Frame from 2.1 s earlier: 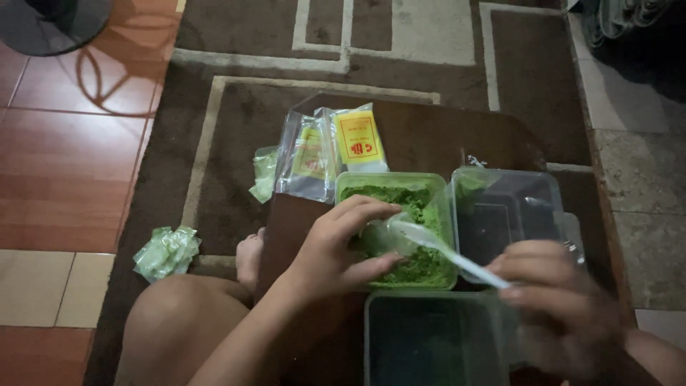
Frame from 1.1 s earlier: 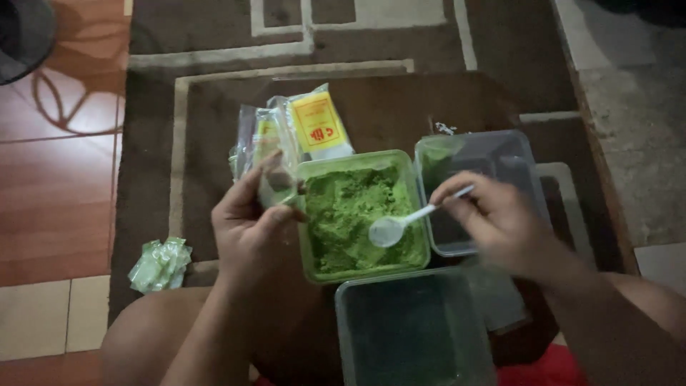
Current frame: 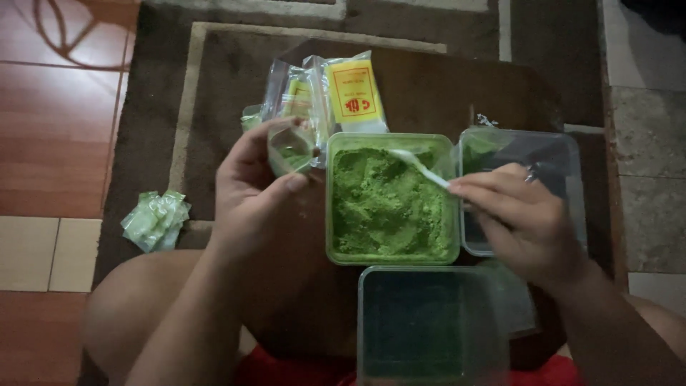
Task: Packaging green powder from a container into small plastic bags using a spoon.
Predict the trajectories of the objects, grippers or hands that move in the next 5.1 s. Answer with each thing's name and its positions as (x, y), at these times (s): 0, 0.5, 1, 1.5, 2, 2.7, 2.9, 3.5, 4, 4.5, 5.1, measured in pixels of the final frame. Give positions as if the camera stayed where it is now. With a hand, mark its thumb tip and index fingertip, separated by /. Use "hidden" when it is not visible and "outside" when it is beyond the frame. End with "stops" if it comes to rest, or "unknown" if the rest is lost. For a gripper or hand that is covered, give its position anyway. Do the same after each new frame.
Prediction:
white plastic spoon: (429, 175) (442, 175) (435, 187) (426, 194) (430, 187) (428, 229) (430, 222) (494, 185) (517, 188) (481, 219) (485, 228)
small clear plastic bag: (292, 152) (311, 154) (313, 152) (304, 150) (300, 148) (309, 152) (312, 155) (371, 183) (397, 198) (394, 201) (403, 213)
left hand: (301, 185)/(293, 126) (328, 185)/(322, 125) (330, 181)/(317, 127) (318, 172)/(306, 126) (311, 169)/(299, 124) (323, 173)/(311, 129) (327, 176)/(318, 137) (379, 212)/(375, 158) (401, 222)/(400, 169) (408, 227)/(408, 169) (416, 239)/(418, 182)
right hand: (468, 209)/(452, 191) (483, 203)/(466, 188) (478, 214)/(450, 200) (455, 224)/(442, 210) (459, 216)/(447, 205) (453, 244)/(442, 234) (450, 227)/(439, 220) (561, 165)/(548, 160) (621, 168)/(594, 177) (551, 256)/(559, 254) (553, 242)/(546, 241)

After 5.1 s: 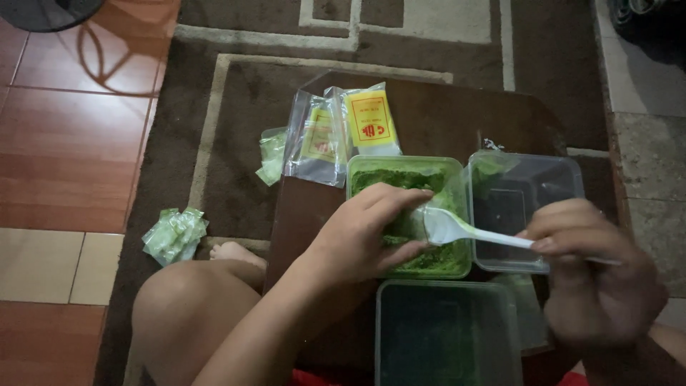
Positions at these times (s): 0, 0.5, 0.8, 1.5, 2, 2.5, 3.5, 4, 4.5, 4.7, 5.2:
white plastic spoon: (488, 236) (459, 241) (471, 240) (425, 235) (429, 225) (462, 233) (424, 204) (429, 212) (414, 231) (443, 207) (416, 224)
small clear plastic bag: (413, 222) (413, 219) (412, 216) (348, 170) (351, 170) (351, 174) (352, 170) (345, 174) (347, 175) (351, 174) (353, 174)
left hand: (424, 246)/(426, 194) (421, 240)/(426, 192) (419, 238)/(421, 187) (365, 192)/(352, 147) (368, 193)/(356, 147) (368, 194)/(358, 151) (368, 192)/(361, 150) (366, 193)/(356, 151) (368, 194)/(357, 153) stops
right hand: (550, 248)/(543, 247) (501, 282)/(494, 270) (525, 297)/(512, 280) (469, 239)/(454, 231) (478, 237)/(463, 226) (508, 221)/(492, 217) (466, 223)/(450, 208) (477, 227)/(463, 216) (461, 247)/(439, 235) (506, 226)/(482, 212) (462, 268)/(436, 248)

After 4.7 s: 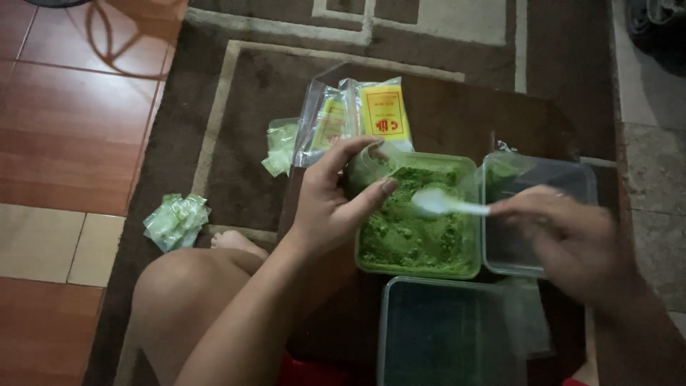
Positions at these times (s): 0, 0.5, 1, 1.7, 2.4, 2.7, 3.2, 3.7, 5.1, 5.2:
white plastic spoon: (459, 206) (431, 222) (433, 215) (440, 227) (461, 242) (474, 207) (481, 199) (490, 184) (423, 213) (429, 205)
small clear plastic bag: (372, 167) (374, 168) (372, 167) (372, 166) (359, 157) (358, 159) (364, 157) (358, 156) stops
left hand: (388, 188)/(382, 145) (388, 189)/(383, 147) (388, 187)/(383, 146) (391, 188)/(385, 145) (375, 177)/(365, 135) (376, 177)/(367, 138) (379, 180)/(369, 135) (374, 176)/(363, 132) stops
right hand: (521, 228)/(499, 214) (475, 269)/(451, 247) (478, 250)/(454, 240) (496, 268)/(471, 253) (506, 244)/(490, 238) (521, 211)/(511, 201) (534, 194)/(516, 189) (539, 185)/(527, 177) (468, 224)/(454, 215) (472, 217)/(461, 205)

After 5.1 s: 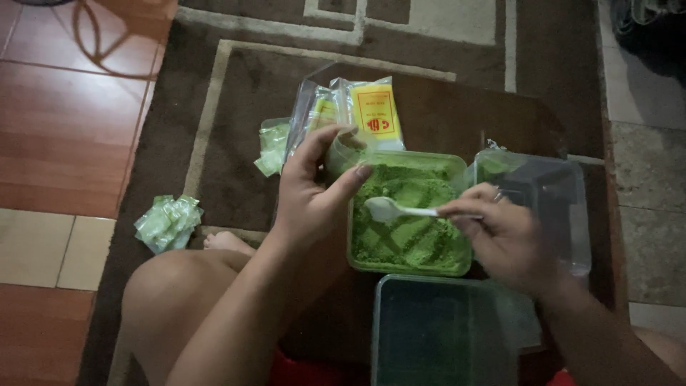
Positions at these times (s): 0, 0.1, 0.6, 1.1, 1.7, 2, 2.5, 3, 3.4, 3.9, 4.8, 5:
white plastic spoon: (413, 211) (419, 203) (424, 183) (417, 186) (446, 221) (444, 201) (442, 214) (411, 248) (397, 242) (377, 234) (393, 187) (407, 163)
small clear plastic bag: (348, 153) (347, 152) (348, 152) (345, 154) (315, 153) (316, 164) (324, 159) (323, 158) (326, 160) (325, 160) (317, 155) (319, 150)
left hand: (363, 173)/(354, 132) (363, 173)/(354, 131) (364, 178)/(360, 134) (365, 171)/(351, 130) (338, 173)/(325, 127) (345, 183)/(331, 138) (351, 174)/(338, 129) (350, 175)/(336, 132) (351, 176)/(337, 133) (351, 173)/(334, 127) (349, 166)/(332, 120) (349, 163)/(332, 117)
right hand: (457, 221)/(443, 212) (461, 214)/(450, 203) (461, 200)/(448, 185) (447, 192)/(438, 185) (475, 250)/(460, 232) (462, 222)/(457, 208) (467, 235)/(457, 227) (435, 263)/(429, 264) (424, 247)/(430, 261) (364, 229)/(386, 252) (418, 153)/(410, 160) (438, 135)/(433, 139)

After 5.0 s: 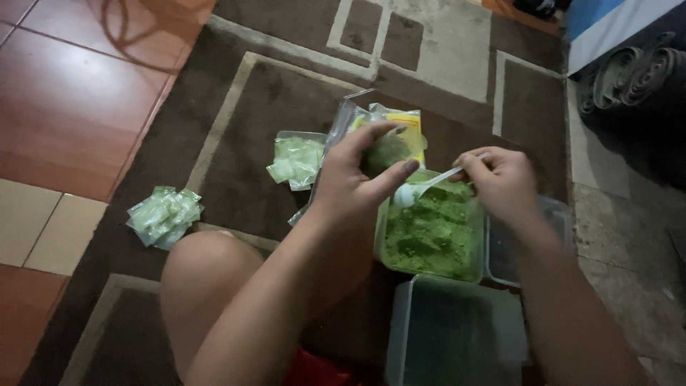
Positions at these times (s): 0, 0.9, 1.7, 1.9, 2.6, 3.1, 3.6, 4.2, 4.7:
white plastic spoon: (431, 182) (446, 187) (447, 211) (423, 234) (472, 199) (417, 221) (468, 214) (457, 235) (469, 216)
small clear plastic bag: (387, 151) (393, 160) (395, 161) (397, 161) (398, 163) (407, 159) (408, 166) (399, 161) (401, 162)
left hand: (415, 166)/(402, 126) (417, 174)/(405, 134) (416, 176)/(408, 139) (415, 178)/(410, 141) (422, 180)/(414, 141) (421, 178)/(416, 138) (422, 185)/(417, 146) (419, 176)/(413, 139) (424, 180)/(417, 138)
right hand: (463, 162)/(457, 165) (477, 166)/(469, 171) (477, 202)/(466, 203) (450, 253)/(442, 242) (504, 195)/(493, 188) (457, 264)/(436, 243) (505, 246)/(493, 220) (506, 262)/(480, 248) (489, 210)/(480, 209)

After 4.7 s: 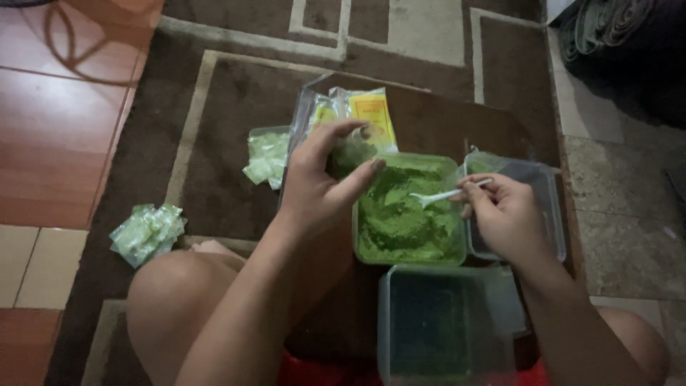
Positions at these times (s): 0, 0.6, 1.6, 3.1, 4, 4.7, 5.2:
white plastic spoon: (444, 195) (438, 193) (424, 182) (427, 199) (438, 200) (430, 191) (425, 188)
left hand: (382, 167)/(367, 123) (378, 162)/(363, 120) (382, 162)/(366, 121) (370, 155)/(353, 117) (374, 159)/(358, 120) stops
right hand: (463, 186)/(455, 186) (459, 184)/(448, 180) (446, 180)/(436, 176) (453, 188)/(440, 187) (466, 186)/(456, 185) (466, 176)/(448, 175) (465, 176)/(451, 172)

